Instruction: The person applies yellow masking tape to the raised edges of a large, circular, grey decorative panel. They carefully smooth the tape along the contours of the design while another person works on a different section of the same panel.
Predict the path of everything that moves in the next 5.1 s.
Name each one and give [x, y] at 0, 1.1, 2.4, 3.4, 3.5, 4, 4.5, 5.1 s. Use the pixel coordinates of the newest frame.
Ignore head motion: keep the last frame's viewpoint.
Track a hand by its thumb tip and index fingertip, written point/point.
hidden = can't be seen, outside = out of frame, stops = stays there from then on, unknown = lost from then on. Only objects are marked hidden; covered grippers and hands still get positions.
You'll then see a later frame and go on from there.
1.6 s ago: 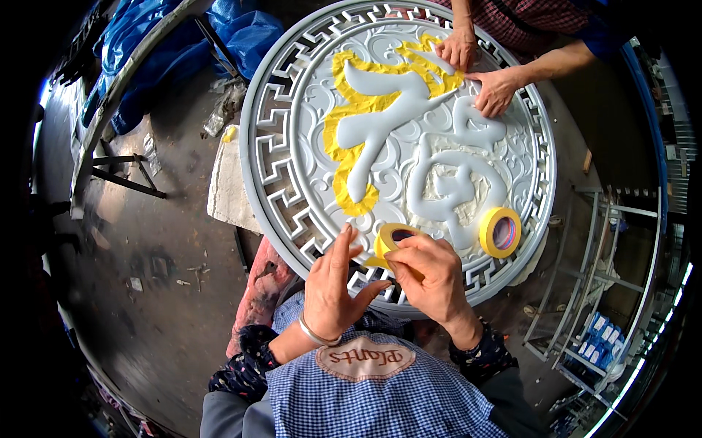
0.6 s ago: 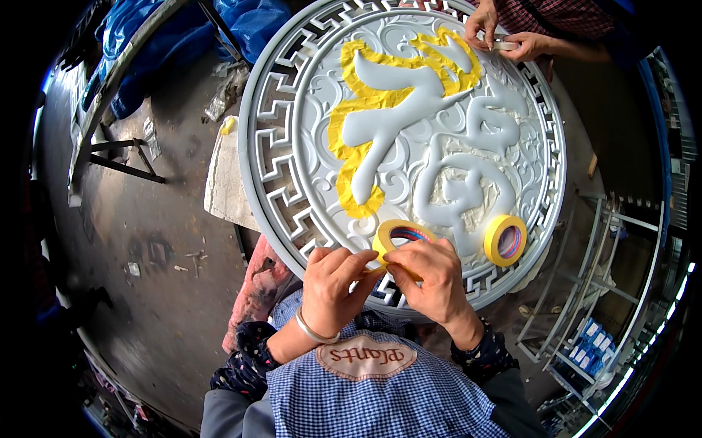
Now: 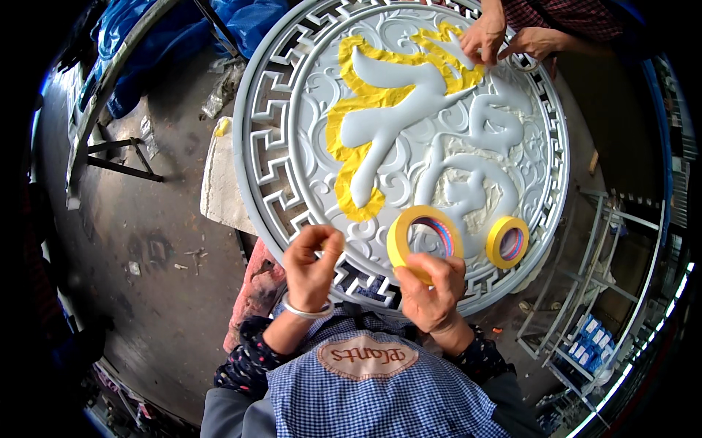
large yellow masking tape roll: [426, 243] [409, 246] stops
short yellow tape strip: [332, 238] [376, 219] [380, 188] stops
left hand: [341, 239]/[340, 236] [380, 235]/[376, 213] [365, 232]/[379, 197] stops
right hand: [404, 278]/[398, 268] [384, 220]/[392, 217] [386, 186]/[395, 185] stops

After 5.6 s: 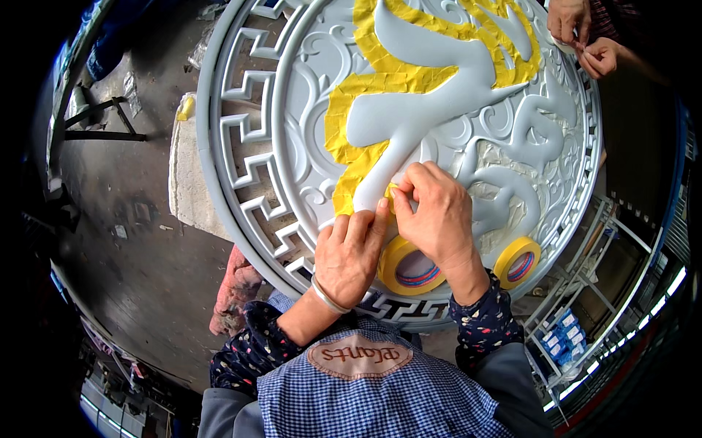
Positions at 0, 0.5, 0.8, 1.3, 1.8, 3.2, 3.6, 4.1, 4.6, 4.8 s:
large yellow masking tape roll: [414, 264] [414, 264] [414, 264] [414, 264] [414, 264] [424, 272] [395, 351] [395, 362] [453, 298] [448, 286]
left hand: [371, 240]/[385, 200] [370, 240]/[386, 200] [369, 240]/[385, 200] [370, 240]/[385, 197] [372, 239]/[388, 198] [340, 292]/[351, 276] [371, 353]/[365, 337] [361, 347]/[357, 352] [395, 331]/[379, 302] [392, 309]/[393, 305]
right hand: [398, 190]/[413, 193] [413, 191]/[411, 179] [418, 221]/[398, 196] [420, 234]/[399, 211] [414, 214]/[397, 183] [397, 285]/[408, 269] [393, 352]/[416, 343] [394, 356]/[390, 325] [416, 311]/[412, 307] [415, 306]/[409, 302]

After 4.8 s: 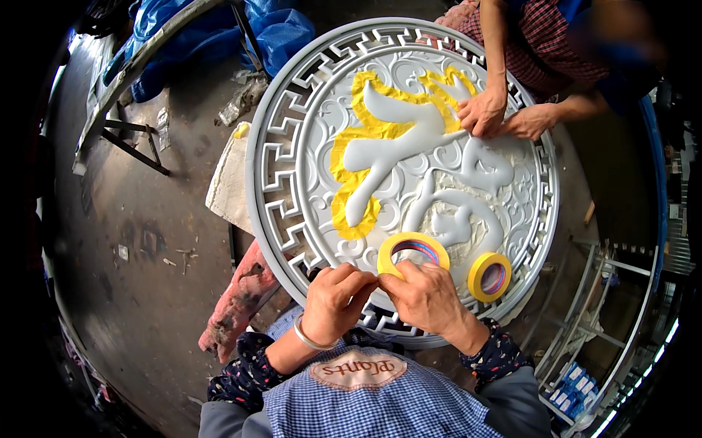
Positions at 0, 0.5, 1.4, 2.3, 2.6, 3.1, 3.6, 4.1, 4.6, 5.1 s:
large yellow masking tape roll: [414, 260] [429, 243] [421, 225] stops
short yellow tape strip: [377, 280] [339, 235] [373, 233] [378, 205] [379, 204] [380, 203] [382, 218] [382, 227] [380, 246] [355, 229]
left hand: [371, 290]/[372, 280] [350, 244]/[349, 241] [379, 244]/[371, 221] [362, 242]/[377, 211] [362, 240]/[377, 208] [362, 238]/[376, 207] [379, 222]/[374, 218] [376, 233]/[372, 227] [378, 235]/[379, 237] [365, 233]/[360, 227]
right hand: [391, 288]/[385, 283] [408, 275]/[397, 258] [377, 237]/[384, 227] [386, 197]/[393, 194] [385, 197]/[392, 193] [387, 196]/[393, 192] [386, 214]/[392, 207] [381, 226]/[386, 209] [385, 242]/[383, 232] [396, 208]/[394, 202]

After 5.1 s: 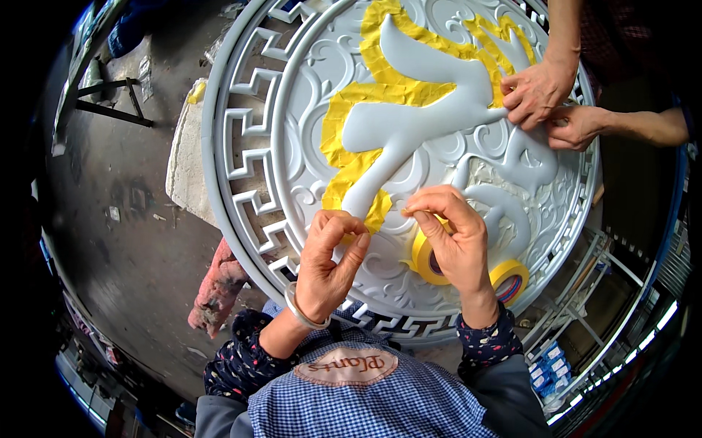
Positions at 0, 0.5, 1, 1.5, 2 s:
short yellow tape strip: [352, 235] [387, 227] [388, 221] [387, 210] [391, 203]
left hand: [366, 242]/[360, 232] [383, 232]/[366, 222] [382, 221]/[363, 216] [378, 214]/[358, 208] [364, 221]/[352, 212]
right hand: [413, 215]/[411, 207] [394, 228]/[384, 196] [394, 216]/[401, 211] [396, 209]/[406, 204] [397, 207]/[405, 203]

